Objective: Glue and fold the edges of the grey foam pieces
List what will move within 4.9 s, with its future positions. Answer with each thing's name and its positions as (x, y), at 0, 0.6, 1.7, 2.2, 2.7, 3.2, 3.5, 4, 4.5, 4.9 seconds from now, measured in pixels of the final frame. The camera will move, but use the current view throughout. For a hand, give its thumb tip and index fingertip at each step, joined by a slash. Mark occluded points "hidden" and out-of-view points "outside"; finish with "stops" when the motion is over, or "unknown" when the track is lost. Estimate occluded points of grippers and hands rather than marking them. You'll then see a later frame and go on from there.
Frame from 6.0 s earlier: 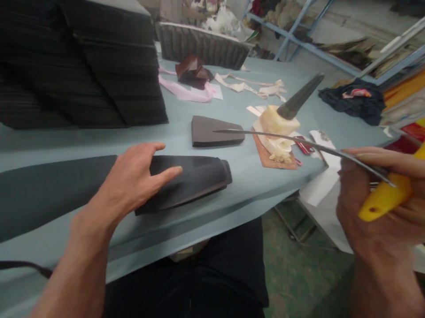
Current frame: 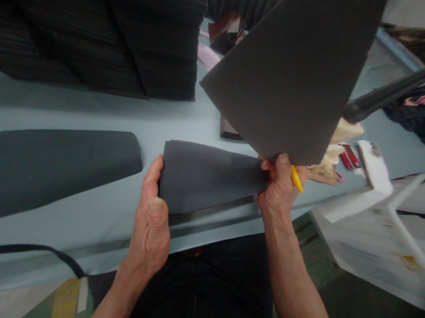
grey tapered foam piece: (296, 79) (281, 78) (267, 115) (223, 164) (200, 169) (204, 175) (220, 162) (215, 164) (212, 167) (210, 168)
yellow-handled glue brush: (296, 178) (289, 176) (386, 204) (345, 202) (357, 203) (348, 182) (337, 165) (303, 163) (290, 165) (288, 165)
stack of dark tapered panels: (211, 176) (208, 176) (211, 207) stops
left hand: (158, 197)/(158, 159) (146, 198)/(158, 157) (95, 192)/(129, 168) (145, 209)/(102, 169) unknown
right hand: (281, 152)/(281, 155) (274, 151)/(272, 153) (315, 175)/(331, 181) (284, 181)/(291, 182) (294, 183)/(315, 180) (295, 173)/(318, 179) (288, 158)/(312, 164) (265, 160)/(285, 162) (259, 165)/(276, 167) (258, 162)/(272, 166)

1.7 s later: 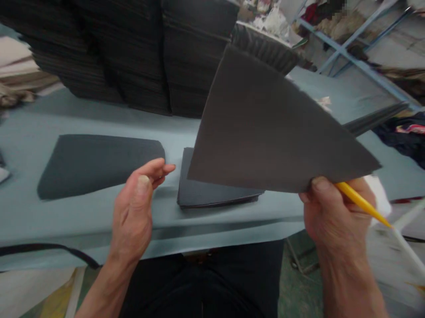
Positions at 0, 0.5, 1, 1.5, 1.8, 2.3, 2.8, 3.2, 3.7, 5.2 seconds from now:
grey tapered foam piece: (269, 133) (237, 164) (218, 169) (222, 172) (233, 164) (228, 167) (225, 170) (222, 171) (223, 174) (225, 174)
yellow-handled glue brush: (355, 198) (329, 198) (334, 196) (329, 182) (321, 170) (297, 170) (288, 172) (286, 172) stops
left hand: (147, 177)/(163, 165) (181, 191)/(159, 159) unknown
right hand: (305, 177)/(318, 183) (283, 181)/(288, 184) (289, 181)/(305, 180) (290, 174)/(308, 181) (285, 164)/(304, 170) (268, 166)/(283, 169) (263, 171)/(277, 174) (262, 169)/(274, 173) (261, 169)/(273, 172) (260, 173)/(273, 173)

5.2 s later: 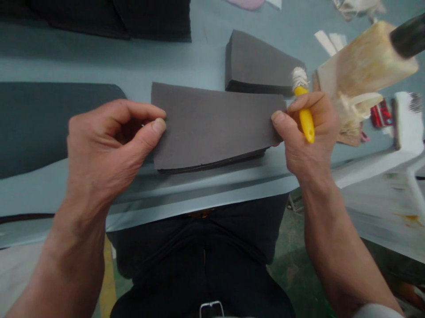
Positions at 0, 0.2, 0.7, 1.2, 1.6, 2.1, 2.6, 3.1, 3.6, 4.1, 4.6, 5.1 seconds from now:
right hand: (267, 116)/(286, 115) (267, 117)/(287, 116) (266, 118)/(287, 114) (268, 116)/(288, 115) (269, 116)/(287, 116) (273, 115)/(285, 114) (272, 117)/(285, 114) (271, 115)/(287, 113) (271, 113)/(288, 115) (272, 113)/(288, 115) (273, 111)/(288, 115) (275, 111)/(288, 114)

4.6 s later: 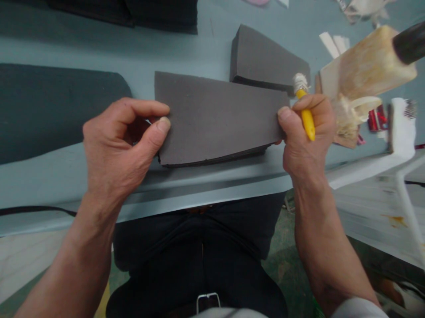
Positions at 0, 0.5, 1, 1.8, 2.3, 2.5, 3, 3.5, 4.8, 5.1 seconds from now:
grey tapered foam piece: (219, 117) (220, 118) (219, 118) (218, 120) (218, 122) (214, 122) (223, 121) (232, 111) (238, 94) (233, 95)
yellow-handled glue brush: (305, 109) (305, 109) (304, 109) (304, 112) (308, 108) (307, 108) (322, 102) (335, 93) (387, 105) (368, 102)
left hand: (166, 123)/(170, 110) (164, 124)/(167, 111) (163, 123)/(167, 112) (165, 123)/(169, 114) (163, 123)/(165, 115) (165, 122)/(164, 113) (162, 121)/(163, 113) (156, 120)/(154, 107) (134, 97)/(130, 87) (148, 95)/(130, 78)
right hand: (278, 109)/(292, 113) (279, 109)/(292, 113) (282, 108)/(292, 114) (288, 109)/(294, 114) (291, 102)/(292, 113) (279, 107)/(291, 111) (279, 109)/(303, 105) (296, 93)/(322, 97) (325, 69)/(347, 91) (319, 74)/(342, 88)

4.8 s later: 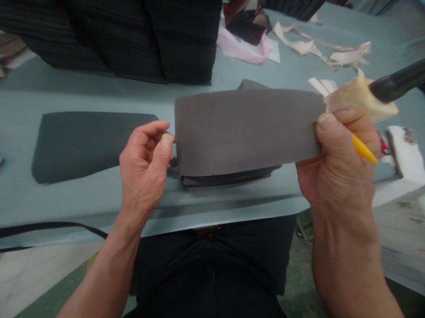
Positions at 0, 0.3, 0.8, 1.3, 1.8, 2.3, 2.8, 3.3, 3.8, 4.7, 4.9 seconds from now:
grey tapered foam piece: (247, 131) (244, 134) (240, 134) (238, 146) (236, 147) (234, 146) stops
yellow-handled glue brush: (359, 145) (346, 141) (328, 136) (317, 142) (311, 143) (307, 142) (306, 143) (306, 144) (306, 145) (302, 146) (302, 148)
left hand: (175, 135)/(168, 126) (183, 133)/(171, 121) (187, 137)/(181, 128) (191, 147)/(192, 140) (193, 150)/(194, 145) (191, 146)/(195, 145) (191, 148)/(194, 147) (193, 152)/(197, 150) stops
right hand: (309, 120)/(330, 132) (305, 123)/(327, 129) (298, 129)/(314, 131) (285, 138)/(304, 142) (284, 140)/(299, 143) (283, 141)/(295, 144) (283, 142)/(295, 144) (285, 144)/(297, 144) (284, 143)/(296, 144) stops

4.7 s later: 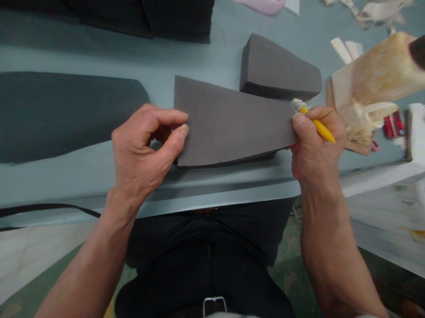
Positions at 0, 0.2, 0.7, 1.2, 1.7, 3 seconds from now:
yellow-handled glue brush: (314, 122) (313, 125) (312, 126) (310, 127) (309, 127) (307, 129)

